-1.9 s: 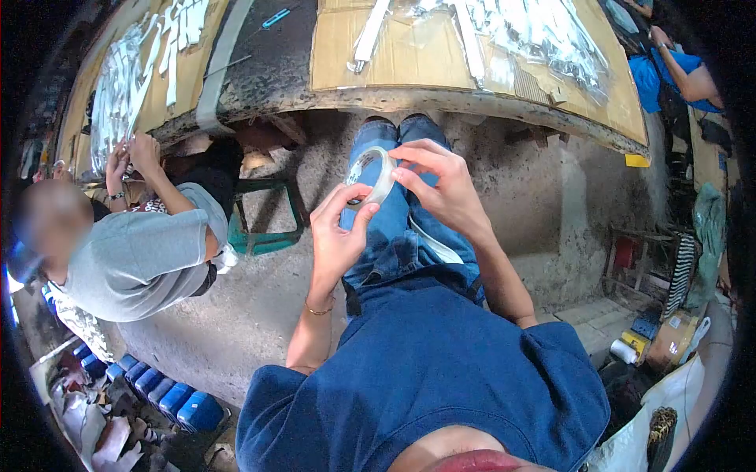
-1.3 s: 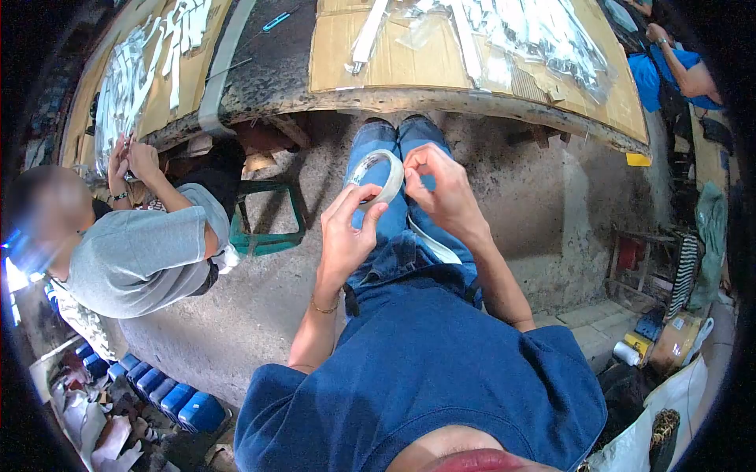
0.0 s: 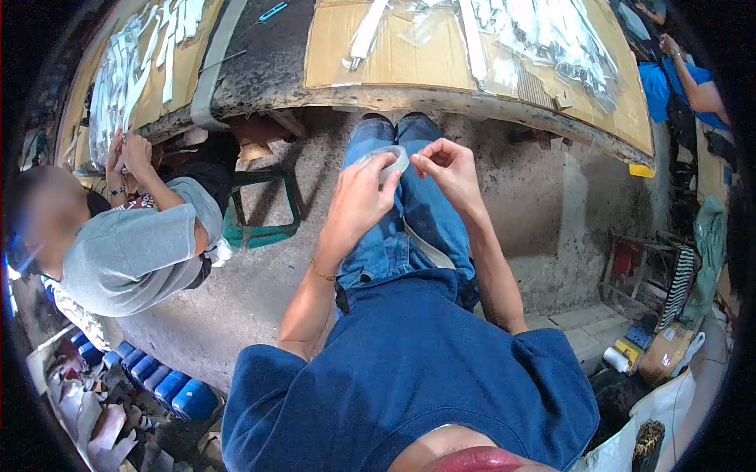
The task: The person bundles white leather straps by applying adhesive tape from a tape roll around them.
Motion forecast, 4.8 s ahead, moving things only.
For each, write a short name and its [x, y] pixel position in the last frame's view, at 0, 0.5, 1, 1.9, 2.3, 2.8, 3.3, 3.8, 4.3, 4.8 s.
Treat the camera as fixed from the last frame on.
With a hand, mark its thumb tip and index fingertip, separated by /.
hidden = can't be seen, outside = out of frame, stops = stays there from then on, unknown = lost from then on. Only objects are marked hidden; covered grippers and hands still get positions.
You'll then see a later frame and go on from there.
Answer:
clear tape roll: [385, 164] [377, 131] [381, 131] [365, 131] [342, 106] [294, 47] [279, 48] [283, 67] [290, 71] [290, 71]
left hand: [400, 172]/[394, 159] [391, 131]/[371, 134] [391, 129]/[377, 130] [366, 125]/[371, 120] [348, 106]/[337, 104] [318, 38]/[282, 54] [319, 45]/[302, 31] [312, 69]/[310, 54] [349, 118]/[330, 102] [344, 45]/[352, 38]
right hand: [413, 159]/[418, 160] [406, 129]/[415, 125] [408, 130]/[416, 125] [381, 123]/[399, 86] [364, 93]/[385, 54] [336, 36]/[359, 8] [394, 37]/[409, 20] [416, 136]/[424, 119] [411, 132]/[417, 116] [392, 45]/[408, 9]

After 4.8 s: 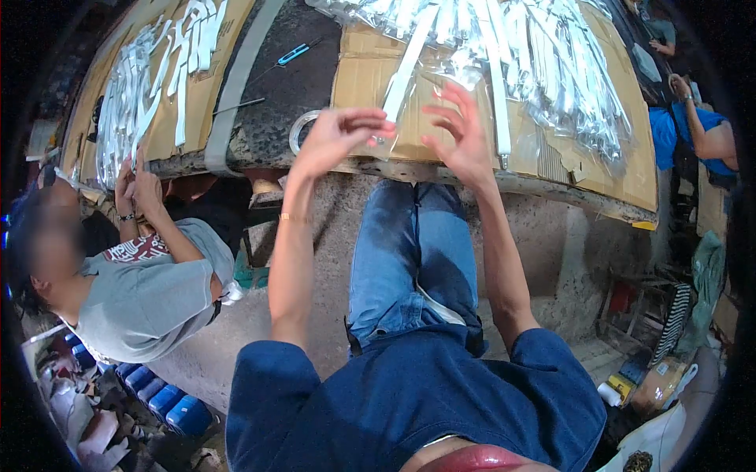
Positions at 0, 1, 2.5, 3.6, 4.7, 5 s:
clear tape roll: [311, 133] [311, 133] [311, 133] [311, 133] [317, 167] [390, 266]
white strap with plastic-sleeved ends: [497, 83] [491, 69] [494, 72] [491, 83] [505, 131] [505, 131]
left hand: [376, 127]/[384, 116] [389, 113]/[393, 105] [396, 115]/[393, 113] [391, 127]/[387, 122] [331, 178]/[318, 177] [395, 265]/[384, 263]
right hand: [426, 131]/[446, 88] [412, 61]/[411, 47] [418, 101]/[403, 87] [421, 103]/[416, 70] [363, 150]/[357, 144] [412, 260]/[412, 256]

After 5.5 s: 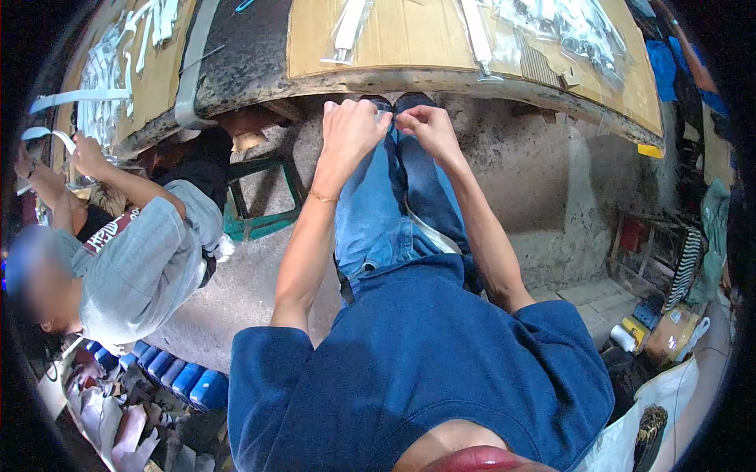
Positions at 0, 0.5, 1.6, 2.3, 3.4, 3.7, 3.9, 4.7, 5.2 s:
clear tape roll: [376, 112] [379, 112] [377, 114] [376, 117] hidden hidden hidden [305, 77] hidden
left hand: [390, 116]/[371, 115] [390, 115]/[392, 112] [385, 119]/[382, 116] [385, 121]/[383, 117] [386, 131]/[384, 126] [387, 130]/[385, 127] [367, 131]/[363, 129] [301, 69]/[296, 66] [293, 27]/[272, 31]
right hand: [400, 114]/[398, 117] [403, 115]/[399, 118] [397, 119]/[396, 122] [399, 119]/[397, 123] [400, 131]/[397, 133] [399, 130]/[397, 131] [414, 131]/[413, 133] [326, 69]/[340, 26] [300, 27]/outside

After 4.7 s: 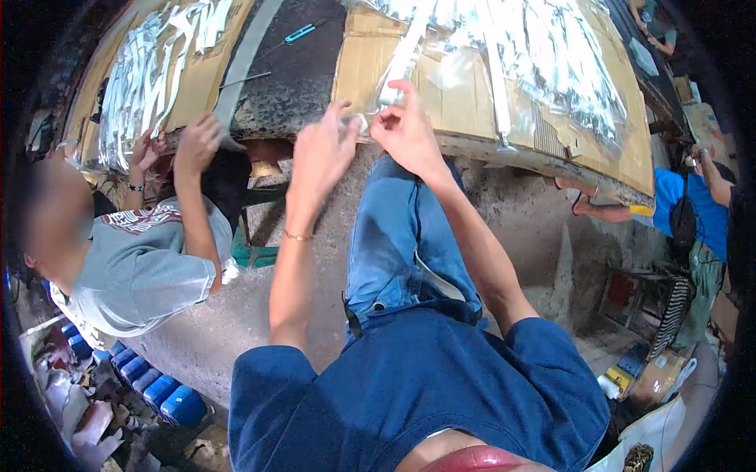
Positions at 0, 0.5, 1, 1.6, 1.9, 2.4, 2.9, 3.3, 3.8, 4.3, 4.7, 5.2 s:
clear tape roll: [353, 127] hidden hidden [304, 80] [318, 93] [328, 90] stops
white strap with plastic-sleeved ends: [496, 71] [496, 71] [496, 71] [496, 71] [496, 71] [496, 71] [496, 71] [495, 60] [497, 76] [513, 74] [502, 83] [507, 83]
left hand: [355, 120]/[348, 116] [345, 75]/[325, 73] [345, 79]/[331, 73] [365, 83]/[354, 72] [379, 94]/[369, 77] [492, 184]/[492, 180] [524, 123]/[525, 110] [506, 99]/[495, 97] [503, 149]/[488, 124] [508, 170]/[521, 135] [507, 179]/[525, 163] [506, 170]/[515, 151]
right hand: [375, 125]/[392, 86] [350, 75]/[375, 48] [358, 76]/[377, 49] [512, 185]/[509, 179] [536, 200]/[535, 194] [552, 199]/[551, 197] [562, 150]/[570, 133] [512, 92]/[518, 75] [512, 94]/[520, 80] [535, 143]/[548, 118] [541, 184]/[559, 166] [549, 141]/[565, 125]

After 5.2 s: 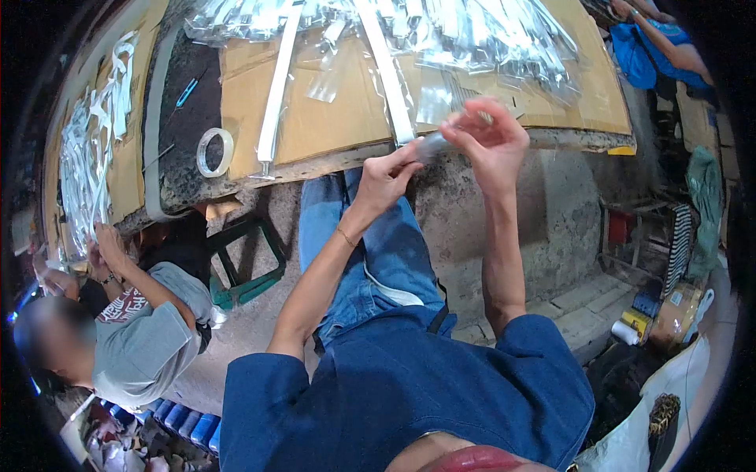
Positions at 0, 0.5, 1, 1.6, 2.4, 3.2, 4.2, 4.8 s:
white strap with plastic-sleeved ends: [385, 68] [398, 67] [401, 75] [390, 64] [393, 76] [374, 53] [366, 40] [368, 42]
left hand: [419, 169]/[423, 145] [401, 163]/[430, 136] [423, 186]/[402, 128] [404, 130]/[405, 114] [400, 124]/[404, 111] stops
right hand: [446, 130]/[461, 102] [449, 210]/[472, 195] [426, 128]/[432, 106] [407, 86]/[407, 69] [416, 90]/[419, 72] [401, 76]/[392, 77] [399, 88]/[375, 76] [418, 99]/[405, 83]

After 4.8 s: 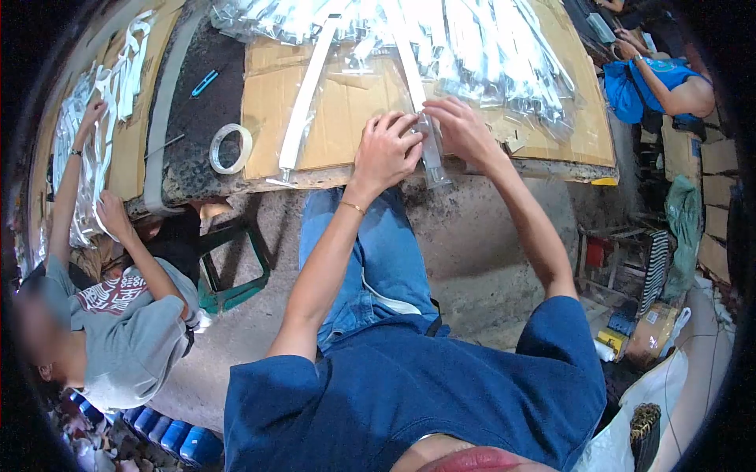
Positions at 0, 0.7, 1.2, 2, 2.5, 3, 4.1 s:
white strap with plastic-sleeved ends: [410, 68] [405, 47] [410, 40] outside outside outside hidden
left hand: [419, 144]/[421, 135] [420, 145]/[424, 119] [419, 145]/[422, 121] [354, 121]/[349, 121] [355, 119]/[346, 114] stops
right hand: [438, 125]/[428, 109] outside outside unknown

